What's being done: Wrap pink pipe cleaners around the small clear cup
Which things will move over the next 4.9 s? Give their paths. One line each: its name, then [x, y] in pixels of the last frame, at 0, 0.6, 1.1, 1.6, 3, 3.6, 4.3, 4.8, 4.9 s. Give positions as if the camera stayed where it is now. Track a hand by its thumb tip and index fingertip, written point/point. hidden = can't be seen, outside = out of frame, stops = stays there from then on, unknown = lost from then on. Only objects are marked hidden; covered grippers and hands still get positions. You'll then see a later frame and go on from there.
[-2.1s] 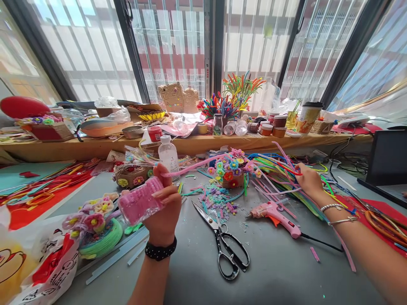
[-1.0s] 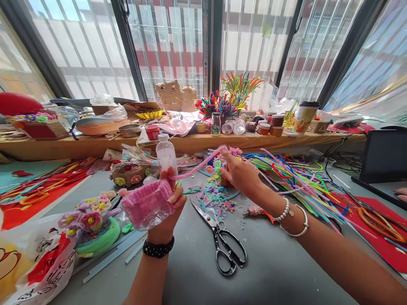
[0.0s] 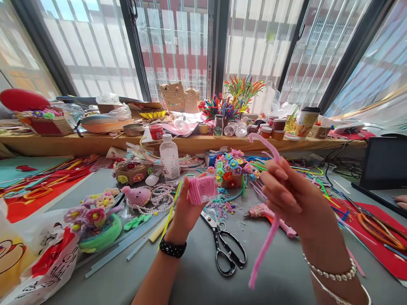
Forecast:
small clear cup wrapped in pink: [202, 189] [210, 189] [205, 187] [206, 186] [234, 221] [237, 218] [228, 200] [212, 191] [213, 191]
fuzzy pink pipe cleaner: [279, 199] [230, 190] [215, 197] [214, 201] [211, 244] [212, 246] [229, 254] [210, 245] [211, 245]
left hand: [188, 174]/[207, 175] [204, 180]/[208, 182] [209, 184]/[209, 178] [208, 184]/[206, 177] [230, 199]/[244, 209] [231, 203]/[246, 211] [240, 206]/[227, 186] [225, 192]/[209, 181] [226, 191]/[209, 181]
right hand: [278, 156]/[273, 181] [231, 195]/[229, 197] [219, 202]/[218, 213] [215, 206]/[213, 220] [238, 196]/[238, 197] [237, 196]/[234, 197] [244, 192]/[237, 185] [222, 204]/[224, 205] [225, 203]/[225, 205]

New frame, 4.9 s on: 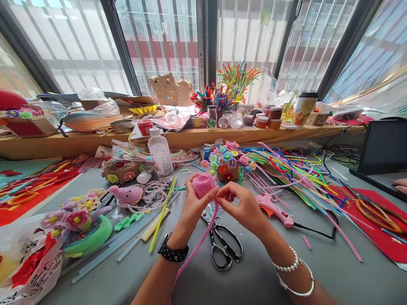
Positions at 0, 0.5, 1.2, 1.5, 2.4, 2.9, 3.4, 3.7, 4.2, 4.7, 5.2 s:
small clear cup wrapped in pink: [204, 186] [204, 186] [205, 187] [205, 187] [207, 188] [213, 191] [218, 196] [220, 199] [219, 199] [220, 199] [221, 197]
fuzzy pink pipe cleaner: [202, 242] [222, 246] [222, 251] [233, 248] [236, 251] [207, 242] [211, 254] [219, 262] [231, 253] [223, 256] [245, 253]
left hand: [218, 185]/[201, 175] [216, 183]/[199, 177] [217, 186]/[200, 177] [214, 184]/[198, 175] [217, 185]/[199, 174] [227, 197]/[202, 171] [234, 200]/[212, 175] [234, 199]/[216, 180] [227, 192]/[215, 180] [234, 199]/[215, 181] [237, 199]/[214, 181]
right hand: [217, 198]/[218, 200] [222, 198]/[225, 201] [219, 202]/[220, 207] [219, 205]/[221, 208] [221, 208]/[224, 211] [229, 200]/[227, 183] [230, 195]/[221, 187] [230, 194]/[226, 189] [230, 191]/[226, 189] stops

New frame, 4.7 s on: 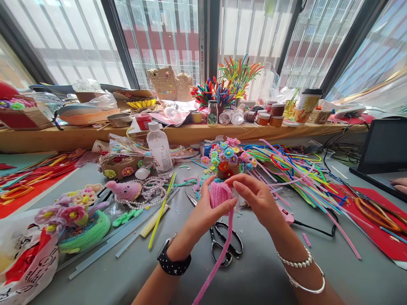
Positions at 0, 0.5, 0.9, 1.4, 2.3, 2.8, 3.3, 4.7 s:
fuzzy pink pipe cleaner: [223, 254] [246, 251] [226, 252] [215, 251] [216, 256] [219, 261] [222, 263] [224, 263]
left hand: [235, 196]/[215, 178] [238, 196]/[214, 178] [236, 194]/[213, 178] [237, 195]/[213, 179] [236, 195]/[210, 176] [236, 199]/[224, 182] [241, 203]/[229, 185] [236, 196]/[223, 184]

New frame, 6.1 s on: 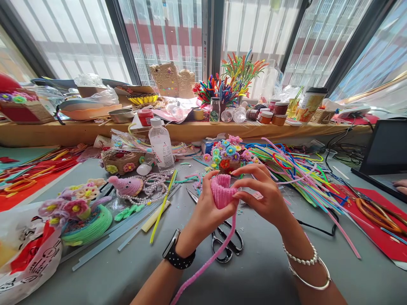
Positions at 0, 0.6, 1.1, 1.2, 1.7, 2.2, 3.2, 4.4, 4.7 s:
small clear cup wrapped in pink: [225, 191] [226, 194] [226, 193] [226, 193] [225, 192] [210, 179] [223, 186] [221, 195] [210, 180]
fuzzy pink pipe cleaner: [218, 253] [214, 253] [209, 252] [209, 252] [206, 248] [206, 244] [257, 247] [265, 247] [251, 187]
left hand: [236, 198]/[219, 175] [239, 204]/[222, 173] [239, 204]/[223, 173] [239, 205]/[223, 173] [235, 206]/[218, 169] [223, 185]/[205, 166] [217, 192]/[216, 174] [218, 200]/[217, 194] [208, 183]/[205, 178]
right hand: [235, 193]/[232, 190] [234, 200]/[236, 200] [235, 196]/[236, 201] [235, 195]/[236, 201] [251, 186]/[238, 177] [216, 211]/[225, 164] [229, 203]/[224, 170] [229, 209]/[221, 178] [236, 187]/[236, 168]

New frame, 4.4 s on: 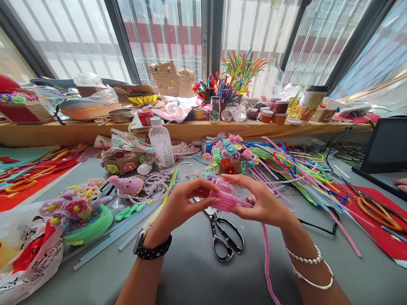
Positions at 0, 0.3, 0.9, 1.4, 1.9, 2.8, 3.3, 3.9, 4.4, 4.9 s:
small clear cup wrapped in pink: [222, 194] [210, 180] [225, 186] [232, 198] [216, 181] [195, 167] [208, 169] [225, 179] stops
fuzzy pink pipe cleaner: [266, 246] [252, 186] [259, 166] [254, 164] [247, 159] [219, 140] [230, 140] [235, 147] stops
pink hot glue gun: [251, 200] [251, 200] [251, 200] [251, 200] [251, 200] [266, 197] [295, 160] [271, 169] stops
left hand: [218, 199]/[218, 193] [209, 182]/[205, 177] [221, 188]/[218, 183] [231, 196]/[225, 192] [205, 173]/[202, 173] [183, 165]/[180, 163] [203, 174]/[197, 171] [222, 188]/[220, 182] stops
right hand: [230, 208]/[221, 177] [237, 186]/[236, 167] [247, 168]/[244, 170] [252, 164]/[248, 167] [250, 166]/[243, 164] [271, 204]/[275, 207] [284, 171]/[296, 165] [263, 179]/[279, 172] [261, 180]/[277, 174] [263, 180]/[278, 175]

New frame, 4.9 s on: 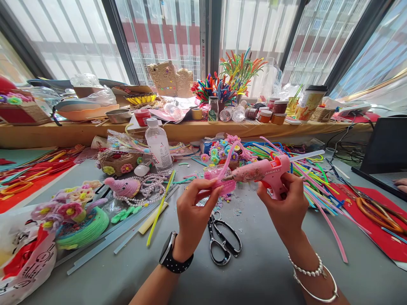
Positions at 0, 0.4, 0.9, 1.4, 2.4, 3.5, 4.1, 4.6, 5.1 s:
small clear cup wrapped in pink: [221, 181] [220, 181] [220, 181] [220, 180] [219, 180] [219, 180] [208, 178] [216, 182] [238, 194]
fuzzy pink pipe cleaner: [232, 148] [232, 148] [232, 148] [232, 147] [232, 147] [235, 147] [237, 144] [252, 154] [274, 178]
pink hot glue gun: [268, 172] [271, 171] [275, 170] [278, 169] [282, 169] [281, 167] [268, 175] [257, 198] hidden
left hand: [219, 191]/[216, 184] [218, 191]/[216, 185] [217, 190]/[215, 184] [216, 190]/[214, 185] [216, 190]/[213, 184] [215, 190]/[212, 184] [197, 185]/[190, 179] [203, 189]/[197, 183] [229, 205]/[229, 199]
right hand: [260, 182]/[276, 177] [261, 182]/[278, 177] [265, 181]/[281, 177] [268, 181]/[284, 176] [273, 181]/[289, 176] [271, 178]/[287, 173] [267, 183]/[271, 182] [252, 190]/[257, 188] [281, 184]/[260, 175]

